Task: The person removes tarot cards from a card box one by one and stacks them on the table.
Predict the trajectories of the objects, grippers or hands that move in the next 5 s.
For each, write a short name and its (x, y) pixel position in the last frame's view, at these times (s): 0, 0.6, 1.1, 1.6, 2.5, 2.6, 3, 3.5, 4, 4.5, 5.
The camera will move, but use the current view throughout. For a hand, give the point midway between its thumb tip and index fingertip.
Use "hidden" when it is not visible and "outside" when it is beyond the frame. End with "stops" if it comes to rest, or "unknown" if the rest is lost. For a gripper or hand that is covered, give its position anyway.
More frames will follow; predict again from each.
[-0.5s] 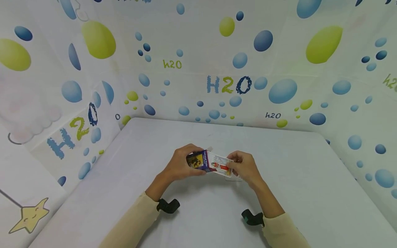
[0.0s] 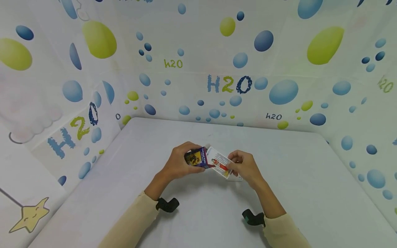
purple and yellow tarot card box: (196, 158) (197, 159) (199, 161) stops
white tarot card with red figure: (220, 163) (219, 161) (220, 164) (222, 168) (229, 161) (231, 160) (234, 159) (234, 163) (234, 166) stops
left hand: (199, 158) (201, 160) (202, 162) (202, 166) stops
right hand: (223, 162) (219, 160) (218, 161) (217, 167) (227, 160) (230, 159) (232, 159) (231, 162) (231, 164) (230, 165) (228, 168)

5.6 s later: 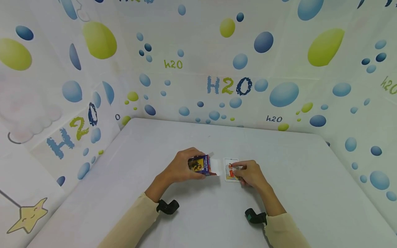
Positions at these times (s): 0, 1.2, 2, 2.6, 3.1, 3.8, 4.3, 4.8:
right hand: (228, 169) (228, 163) (217, 159) (210, 167) (210, 168) (211, 166) (211, 164) (214, 163)

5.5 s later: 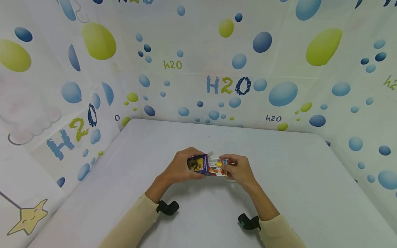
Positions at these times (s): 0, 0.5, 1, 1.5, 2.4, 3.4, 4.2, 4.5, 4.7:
white tarot card with orange and blue picture: (217, 167) (217, 165) (217, 165) (217, 165) (219, 169) (220, 170) (226, 164) (228, 164) (230, 164)
right hand: (216, 162) (217, 161) (218, 162) (218, 162) (215, 165) (216, 165) (224, 161) (226, 160) (228, 161)

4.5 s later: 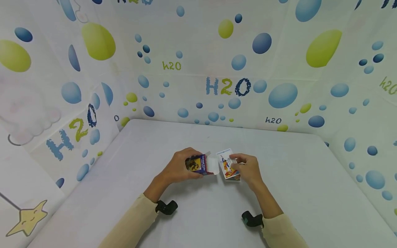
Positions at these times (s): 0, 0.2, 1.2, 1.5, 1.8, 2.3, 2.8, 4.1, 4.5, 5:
white tarot card with orange and blue picture: (228, 164) (230, 164) (232, 167) (231, 168) (231, 169) (229, 169) (229, 169) (227, 168) (228, 170) (228, 173)
right hand: (226, 161) (228, 161) (230, 165) (230, 165) (229, 166) (226, 167) (226, 168) (225, 160) (223, 166) (220, 169)

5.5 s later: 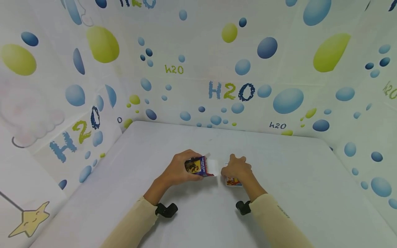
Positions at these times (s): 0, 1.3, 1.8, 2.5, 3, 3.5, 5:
right hand: (223, 166) (226, 153) (209, 162) (206, 166) (208, 168) (208, 167) (214, 162)

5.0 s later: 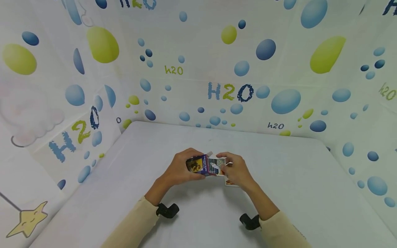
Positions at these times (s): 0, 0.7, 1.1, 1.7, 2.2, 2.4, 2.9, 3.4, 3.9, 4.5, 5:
dark tarot card with white text lines: (216, 167) (217, 166) (217, 166) (217, 168) (218, 171) (218, 172) (220, 173) (220, 171) (224, 169) (233, 169) (232, 171)
right hand: (214, 162) (217, 163) (218, 164) (217, 168) (214, 170) (213, 171) (213, 169) (215, 169) (220, 168) (228, 168) (228, 170)

